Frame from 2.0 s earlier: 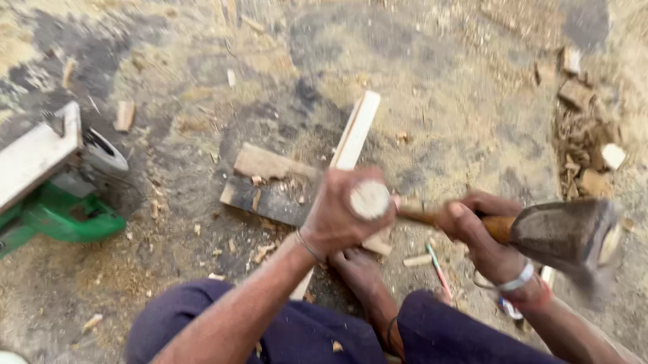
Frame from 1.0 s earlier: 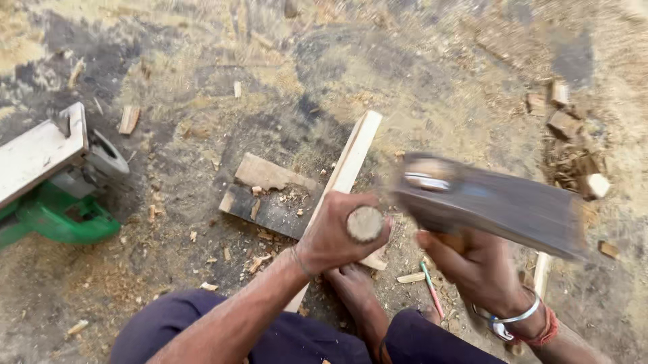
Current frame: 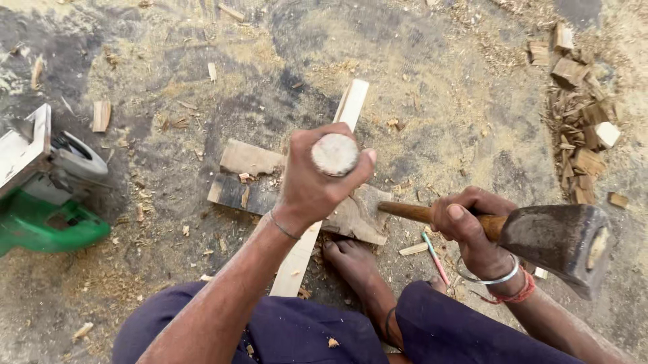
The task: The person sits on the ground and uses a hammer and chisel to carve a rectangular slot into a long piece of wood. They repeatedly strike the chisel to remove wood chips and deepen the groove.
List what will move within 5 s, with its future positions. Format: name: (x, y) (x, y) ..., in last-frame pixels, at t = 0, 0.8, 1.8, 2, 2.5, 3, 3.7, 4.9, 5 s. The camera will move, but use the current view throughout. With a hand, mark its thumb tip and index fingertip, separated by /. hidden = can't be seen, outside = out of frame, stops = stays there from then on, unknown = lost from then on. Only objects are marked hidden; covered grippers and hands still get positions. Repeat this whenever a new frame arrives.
metal adze hammer with wooden handle: (511, 231) (491, 166) (557, 221) (555, 215) (560, 197) (482, 142) (532, 199) (555, 223) (479, 179)
chisel with round wooden handle: (334, 156) (382, 175) (376, 189) (358, 152) (359, 156) (377, 162) (370, 125) (392, 169) (391, 169)
left hand: (366, 160)/(356, 167) (403, 186)/(397, 179) (413, 207)/(393, 184) (388, 153)/(380, 156) (393, 156)/(383, 160) (411, 166)/(398, 161) (418, 133)/(397, 146) (417, 179)/(408, 175) (416, 186)/(411, 168)
right hand: (455, 207)/(457, 226) (509, 194)/(495, 202) (501, 195)/(495, 216) (501, 191)/(496, 214) (505, 183)/(506, 215) (465, 172)/(468, 182) (466, 197)/(465, 211) (630, 189)/(594, 219) (484, 199)/(485, 218)

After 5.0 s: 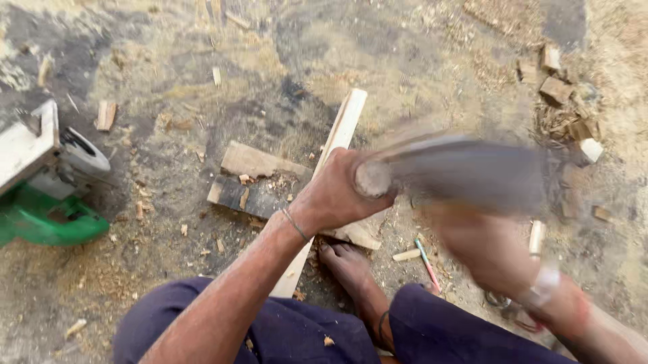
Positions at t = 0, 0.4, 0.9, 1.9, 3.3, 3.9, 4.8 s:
metal adze hammer with wooden handle: (456, 192) (551, 201) (511, 213) (510, 227) (495, 222) (497, 238) (431, 181)
chisel with round wooden handle: (372, 179) (368, 177) (363, 135) (345, 156) (361, 166) (342, 167) (362, 177)
left hand: (396, 197)/(391, 179) (390, 188)/(378, 186) (397, 149)/(385, 152) (375, 162)/(366, 167) (396, 167)/(385, 168) (376, 170)/(363, 178) (401, 189)/(399, 173)
right hand: (460, 212)/(461, 231) (581, 193)/(554, 189) (460, 200)/(459, 214) (459, 212)/(457, 231) (433, 221)/(433, 230) (455, 220)/(451, 233) (421, 217)/(441, 228)

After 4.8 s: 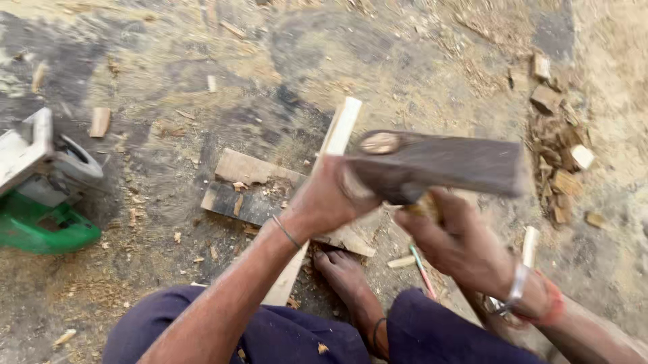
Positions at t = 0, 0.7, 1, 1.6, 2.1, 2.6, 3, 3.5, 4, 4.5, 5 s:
metal adze hammer with wooden handle: (425, 187) (442, 201) (501, 238) (508, 234) (500, 230) (417, 189) (544, 208) (473, 199) (486, 243) (497, 235) (498, 241)
chisel with round wooden handle: (353, 183) (348, 173) (361, 176) (333, 160) (362, 193) (350, 185) (365, 180) (359, 192) (359, 182) (329, 168) (336, 173)
left hand: (394, 195)/(391, 179) (377, 175)/(368, 169) (380, 163)/(372, 162) (366, 163)/(354, 171) (388, 198)/(380, 190) (395, 191)/(390, 169) (390, 191)/(383, 184) (384, 204)/(382, 186) (396, 189)/(386, 177) (363, 171)/(347, 182) (369, 176)/(354, 186)
right hand: (415, 224)/(435, 236) (413, 227)/(418, 227) (455, 212)/(451, 230) (464, 210)/(459, 230) (437, 216)/(443, 240) (411, 221)/(416, 207) (317, 260)/(311, 247) (460, 194)/(458, 194) (434, 219)/(435, 241) (452, 214)/(444, 232) (450, 218)/(442, 236)

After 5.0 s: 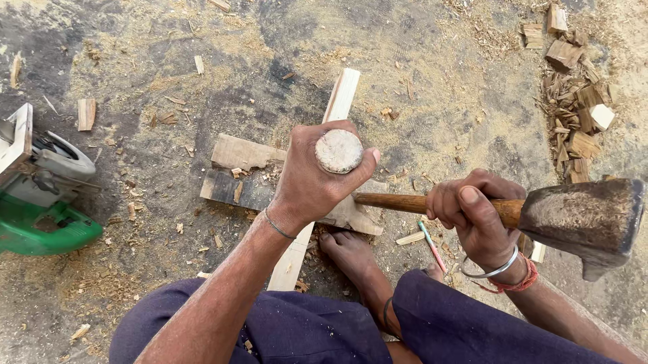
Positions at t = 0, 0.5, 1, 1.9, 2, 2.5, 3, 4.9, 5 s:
metal adze hammer with wooden handle: (524, 214) (520, 213) (430, 166) (540, 190) (523, 213) (516, 215) (517, 182) (425, 139) (470, 154)
chisel with round wooden handle: (338, 152) (357, 152) (358, 167) (357, 195) (309, 142) (316, 137) (334, 127) hidden (375, 169)
left hand: (376, 152)/(359, 164) (390, 155)/(382, 156) (395, 176)/(395, 158) (384, 186)/(376, 181) (345, 141)/(357, 142) (354, 137)/(340, 150) (375, 134)/(360, 142) unknown
right hand: (469, 192)/(460, 213) (464, 198)/(458, 216) (424, 208)/(424, 198) (478, 191)/(475, 194) (470, 199)/(465, 214) (469, 193)/(459, 211) (463, 162)/(467, 183) (367, 162)/(371, 138) (370, 173)/(375, 151)

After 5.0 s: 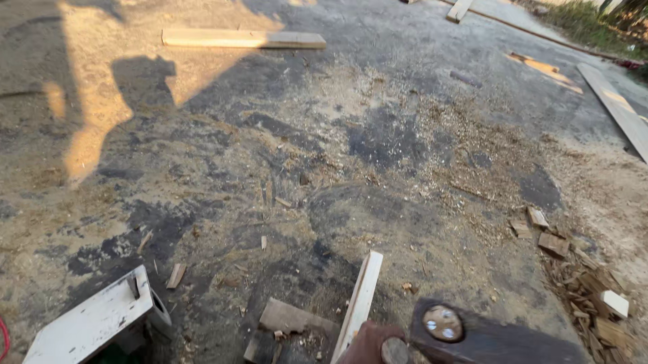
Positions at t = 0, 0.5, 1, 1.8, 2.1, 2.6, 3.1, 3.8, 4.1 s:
metal adze hammer with wooden handle: (476, 342) outside outside (479, 333) (424, 333) outside outside outside outside
chisel with round wooden handle: (395, 351) (379, 335) (344, 299) (364, 329) (364, 327) (368, 312) (358, 297) (357, 300) (371, 289)
left hand: (409, 352)/(402, 347) (407, 340)/(395, 340) (374, 297)/(366, 306) (391, 338)/(385, 324) (389, 335)/(385, 320) (387, 290)/(376, 287) (379, 275)/(377, 283) (383, 262)/(377, 277) (397, 291)/(373, 298)
right hand: (390, 354)/(392, 332) outside outside (427, 343)/(434, 330) (412, 356)/(414, 330) outside outside outside outside

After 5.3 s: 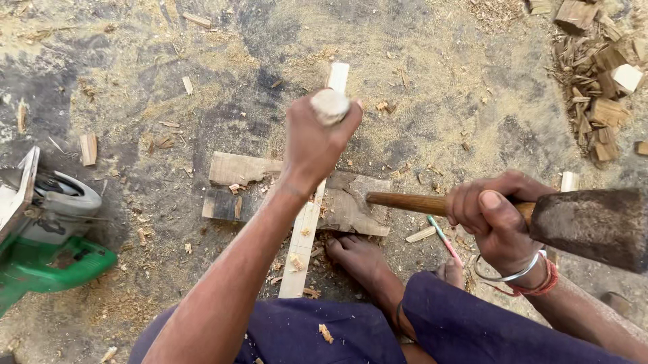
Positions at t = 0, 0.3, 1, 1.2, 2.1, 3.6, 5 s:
metal adze hammer with wooden handle: (534, 215) (528, 219) (528, 218) (528, 218) (521, 223) (409, 157) (428, 159)
chisel with round wooden handle: (329, 108) (328, 125) (331, 113) (313, 121) (315, 105) (345, 156) (339, 155)
left hand: (355, 96)/(346, 104) (359, 77)/(353, 97) (356, 134)/(331, 112) (363, 138)/(321, 102) (352, 110)/(337, 105) (382, 166)/(374, 145) (378, 163)/(370, 134)
right hand: (491, 196)/(485, 208) (485, 195)/(481, 214) (483, 197)/(481, 215) (483, 195)/(479, 209) (478, 205)/(478, 213) (406, 196)/(397, 174) (414, 180)/(417, 164)

